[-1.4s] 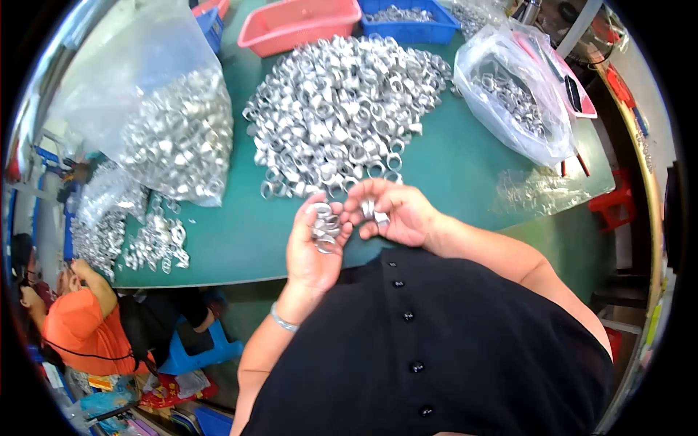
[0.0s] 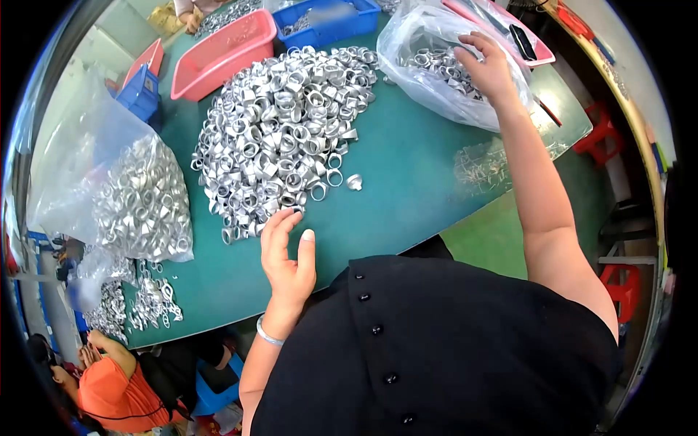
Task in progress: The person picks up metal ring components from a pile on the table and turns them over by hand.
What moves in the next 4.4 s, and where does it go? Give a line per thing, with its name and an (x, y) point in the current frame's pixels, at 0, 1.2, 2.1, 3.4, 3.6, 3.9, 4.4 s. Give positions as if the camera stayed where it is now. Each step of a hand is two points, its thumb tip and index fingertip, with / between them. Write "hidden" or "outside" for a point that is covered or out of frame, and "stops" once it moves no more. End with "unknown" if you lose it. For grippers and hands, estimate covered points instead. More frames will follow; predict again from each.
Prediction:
silver ring: (354, 182) (372, 169) (380, 178) (389, 180) (392, 177) hidden hidden
silver ring: (335, 178) (335, 178) (368, 170) (380, 170) (381, 175) hidden hidden
silver ring: (334, 161) (334, 161) (334, 161) (357, 173) (372, 168) hidden hidden
silver ring: hidden hidden hidden (336, 149) (336, 149) (336, 149) (351, 179)
left hand: (308, 234)/(299, 217) (323, 238)/(325, 228) (324, 232)/(323, 221) (332, 219)/(325, 205) stops
right hand: (457, 48)/(462, 36) (372, 155)/(357, 156) (361, 166)/(347, 165) (365, 169)/(351, 172) (380, 158)/(359, 157) (347, 157)/(352, 147) (366, 184)/(361, 172)

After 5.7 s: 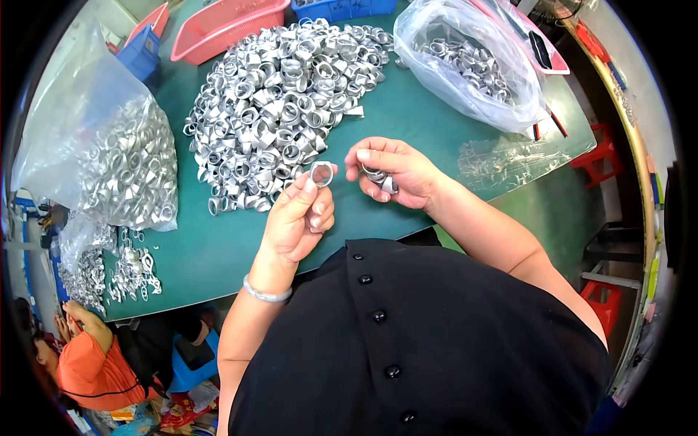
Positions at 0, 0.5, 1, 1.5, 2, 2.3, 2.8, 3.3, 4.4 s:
silver ring: (322, 173) (345, 187) hidden hidden hidden hidden hidden hidden hidden
silver ring: hidden hidden hidden hidden (336, 165) (329, 180) (326, 186) (342, 187) (335, 171)
silver ring: hidden hidden hidden hidden (348, 173) (358, 165) (363, 166) (356, 174) hidden
silver ring: hidden hidden hidden hidden (370, 116) (370, 116) (370, 116) (370, 116) (387, 121)
left hand: (311, 179)/(332, 169) (329, 188)/(352, 191) (347, 200)/(358, 199) (343, 203)/(354, 200) (323, 171)/(334, 164) (322, 178)/(328, 179) (302, 173)/(331, 182) (326, 178)/(345, 183) (319, 167)/(342, 160)
right hand: (363, 150)/(350, 158) (349, 181)/(341, 178) (467, 46)/(473, 27) (360, 119)/(354, 100) (350, 172)/(345, 167) (355, 163)/(342, 156) (363, 160)/(345, 152) (347, 187)/(339, 178) (363, 134)/(360, 111)

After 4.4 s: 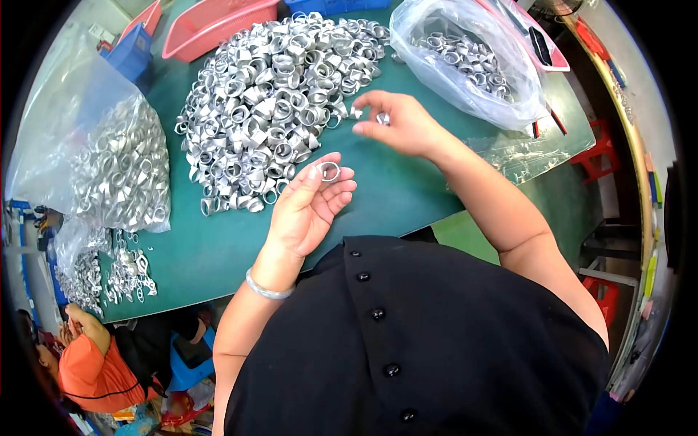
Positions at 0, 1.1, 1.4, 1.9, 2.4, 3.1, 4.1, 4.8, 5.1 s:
silver ring: (383, 119) (379, 140) (382, 148) (393, 162) hidden hidden hidden hidden hidden
silver ring: (356, 112) (355, 147) (358, 153) (368, 138) hidden hidden hidden hidden hidden
left hand: (311, 167)/(336, 159) (300, 172)/(329, 158) (302, 173)/(327, 163) (306, 175)/(331, 166) (304, 168)/(336, 165) (319, 180)/(334, 160) (321, 187)/(333, 178) (295, 168)/(256, 130) (309, 168)/(281, 133)
right hand: (358, 132)/(355, 107) (362, 159)/(350, 142) (368, 167)/(350, 143) (385, 125)/(359, 144) (470, 38)/(480, 23) (343, 195)/(324, 168) outside (329, 62)/(331, 35) (348, 112)/(337, 82)

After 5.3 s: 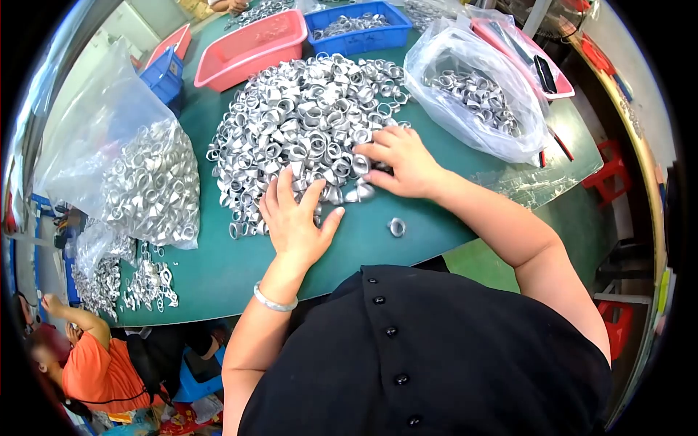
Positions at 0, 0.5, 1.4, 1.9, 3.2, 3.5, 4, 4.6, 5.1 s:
silver ring: hidden (365, 210) (370, 199) (405, 190) (442, 203) hidden hidden hidden hidden
silver ring: (397, 227) (397, 227) (397, 227) (397, 227) (435, 194) hidden hidden hidden hidden
silver ring: hidden hidden hidden hidden (397, 202) (393, 202) (421, 194) hidden hidden
silver ring: hidden hidden hidden hidden hidden hidden hidden (420, 193) (436, 203)
left hand: (335, 210)/(321, 183) (340, 229)/(332, 207) (328, 254)/(324, 236) (341, 256)/(341, 238) (347, 258)/(348, 242) (345, 258)/(345, 243) (347, 258)/(348, 243) stops
right hand: (373, 180)/(362, 154) (398, 182)/(388, 158) (380, 208)/(365, 190) (416, 189)/(400, 179) (423, 171)/(414, 180) (389, 215)/(391, 195) (425, 204)/(410, 188) (405, 202)/(436, 192) (445, 213)/(430, 192)

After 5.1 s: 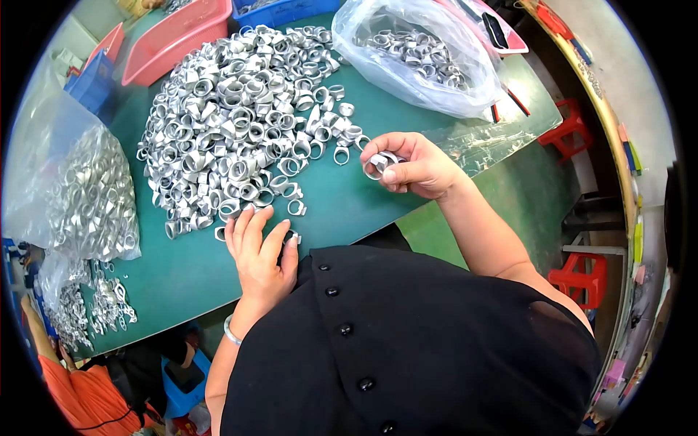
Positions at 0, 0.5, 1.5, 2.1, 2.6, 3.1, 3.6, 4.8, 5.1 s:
silver ring: (341, 156) (341, 156) (358, 166) (424, 52) hidden hidden hidden hidden hidden
silver ring: (362, 142) (362, 142) (362, 142) (362, 142) (362, 142) (372, 137) hidden (414, 137) (413, 136)
silver ring: hidden hidden hidden hidden hidden (352, 130) (349, 132) (402, 121) (402, 121)
right hand: (385, 178)/(366, 156) (350, 155)/(365, 161) (367, 177)/(352, 161) (431, 45)/(422, 40) (363, 145)/(362, 104) (381, 146)/(369, 113) (348, 135)/(365, 124) (418, 114)/(394, 102) (364, 144)/(376, 136)

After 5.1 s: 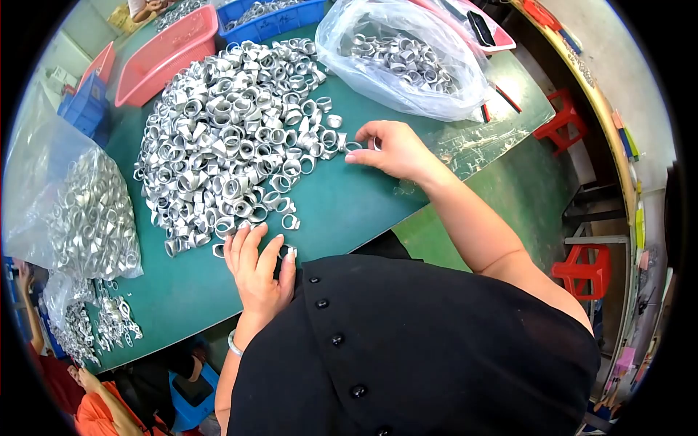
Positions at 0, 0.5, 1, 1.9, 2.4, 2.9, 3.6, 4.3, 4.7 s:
silver ring: (353, 148) (355, 152) (379, 119) hidden hidden hidden hidden hidden hidden
silver ring: (341, 141) (341, 141) (341, 141) (341, 139) (363, 146) hidden hidden hidden hidden
silver ring: (334, 121) (334, 121) (334, 121) (334, 121) (334, 121) (334, 121) (334, 113) (375, 105) hidden
right hand: (353, 155)/(365, 145) (366, 160)/(364, 151) (381, 108)/(381, 108) (343, 143)/(357, 138) (363, 148)/(355, 145) (408, 55)/(408, 33) (347, 125)/(341, 120) (373, 119)/(380, 118) (339, 127)/(341, 124)

